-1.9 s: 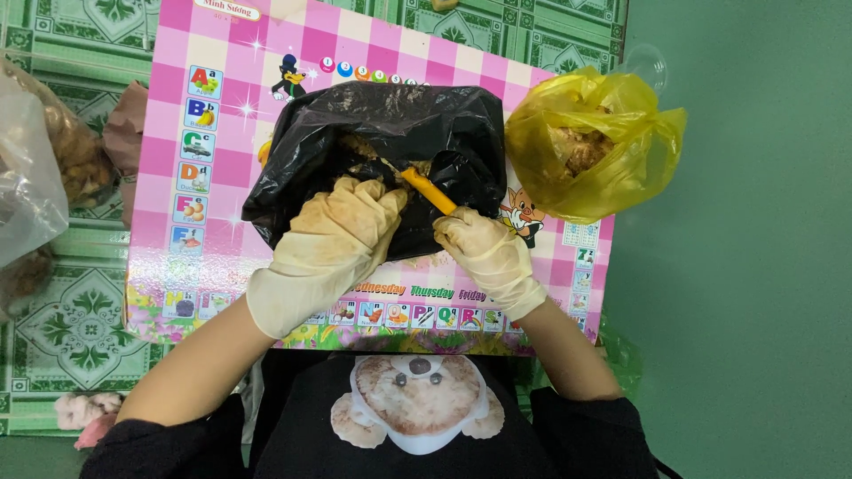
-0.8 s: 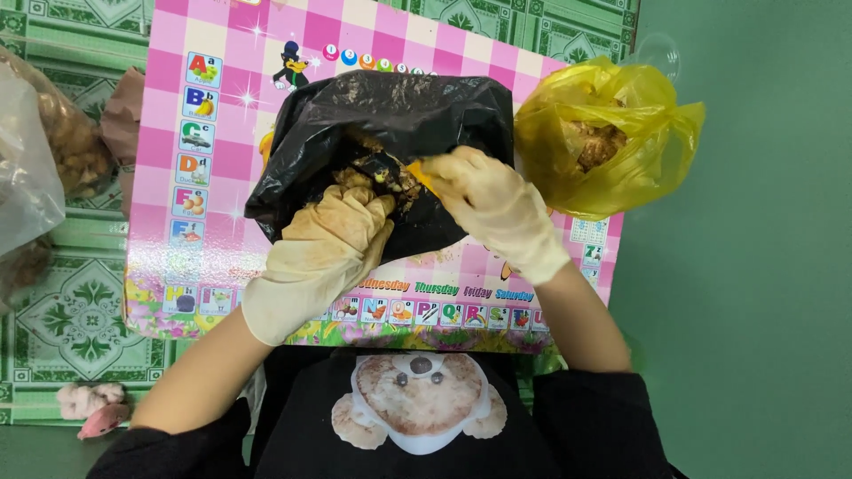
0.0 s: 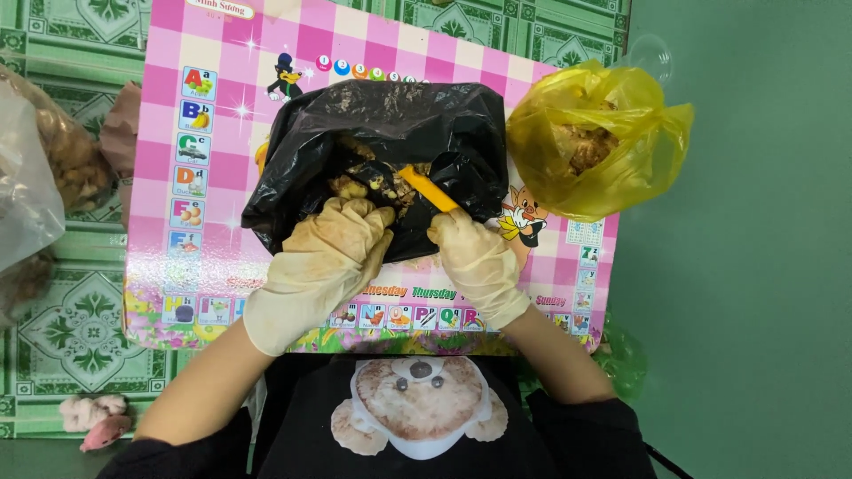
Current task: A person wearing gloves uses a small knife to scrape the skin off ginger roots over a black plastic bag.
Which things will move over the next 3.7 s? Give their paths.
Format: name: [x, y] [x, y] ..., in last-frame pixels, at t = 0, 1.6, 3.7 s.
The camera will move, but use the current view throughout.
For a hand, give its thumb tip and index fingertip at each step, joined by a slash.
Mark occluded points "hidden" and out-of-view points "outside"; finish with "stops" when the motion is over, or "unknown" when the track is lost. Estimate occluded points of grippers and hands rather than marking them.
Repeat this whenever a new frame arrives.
black plastic bag: [378, 162] [387, 193] [399, 162]
left hand: [395, 248]/[370, 240] [399, 317]/[404, 302] [424, 247]/[407, 238]
right hand: [428, 228]/[438, 221] [472, 209]/[463, 190] [494, 298]/[453, 266]

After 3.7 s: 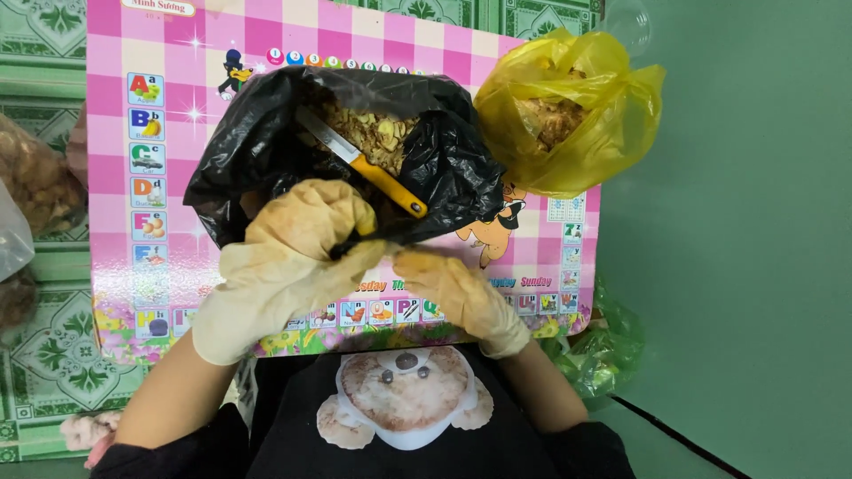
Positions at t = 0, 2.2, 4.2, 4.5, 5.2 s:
black plastic bag: [346, 157] [349, 188] stops
left hand: [380, 244]/[361, 236] [376, 277]/[369, 247] [383, 292]/[380, 255] [370, 278]/[375, 279] [326, 220]/[312, 195]
right hand: [465, 288]/[423, 258] [587, 240]/[558, 196] [527, 238]/[492, 217] [561, 205]/[531, 192] [564, 250]/[545, 220]

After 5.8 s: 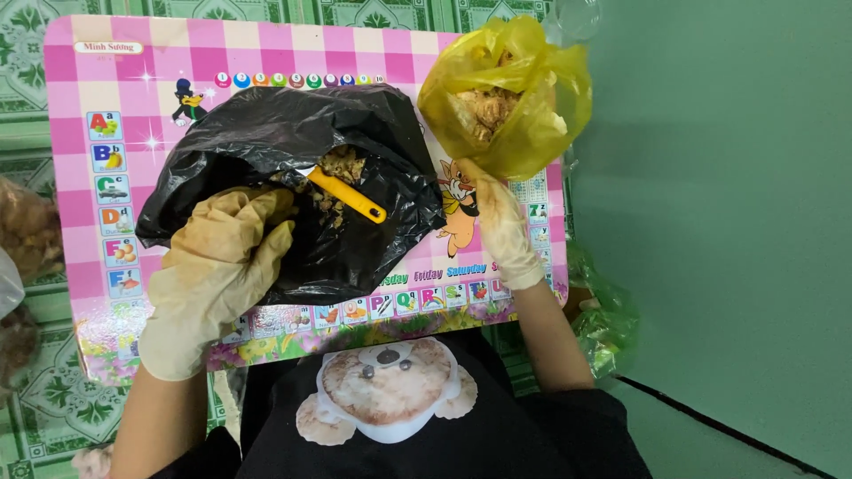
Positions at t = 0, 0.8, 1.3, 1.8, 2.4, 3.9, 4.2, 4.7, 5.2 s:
left hand: [286, 227]/[286, 197] [320, 228]/[322, 191] [338, 221]/[344, 185] [345, 210]/[345, 183] [335, 207]/[328, 185] [275, 147]/[270, 137] [276, 151]/[271, 137] [247, 187]/[239, 170] [346, 144]/[328, 120]
right hand: [483, 185]/[467, 162] [504, 208]/[488, 172] [448, 219]/[454, 183] [457, 198]/[453, 199] [475, 176]/[472, 167] [470, 250]/[434, 241] [421, 239]/[428, 245] [308, 199]/[282, 197] [460, 107]/[326, 42]

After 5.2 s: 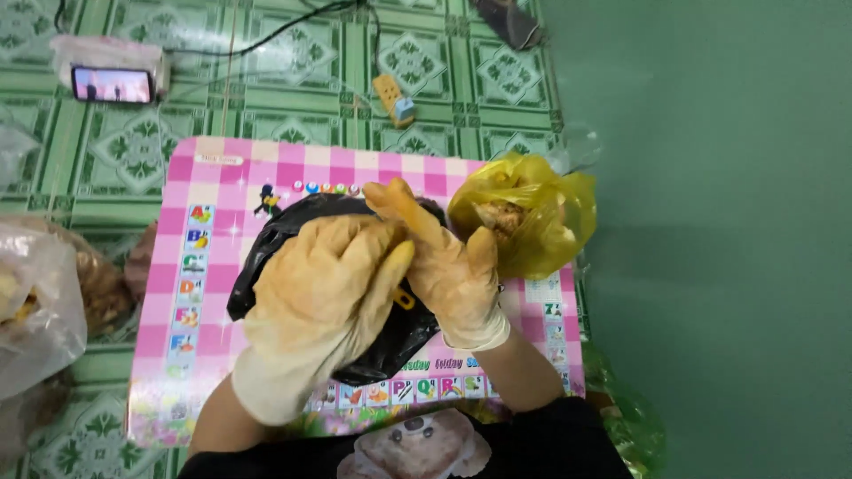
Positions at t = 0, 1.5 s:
left hand: [405, 252]/[392, 234] [429, 252]/[403, 246]

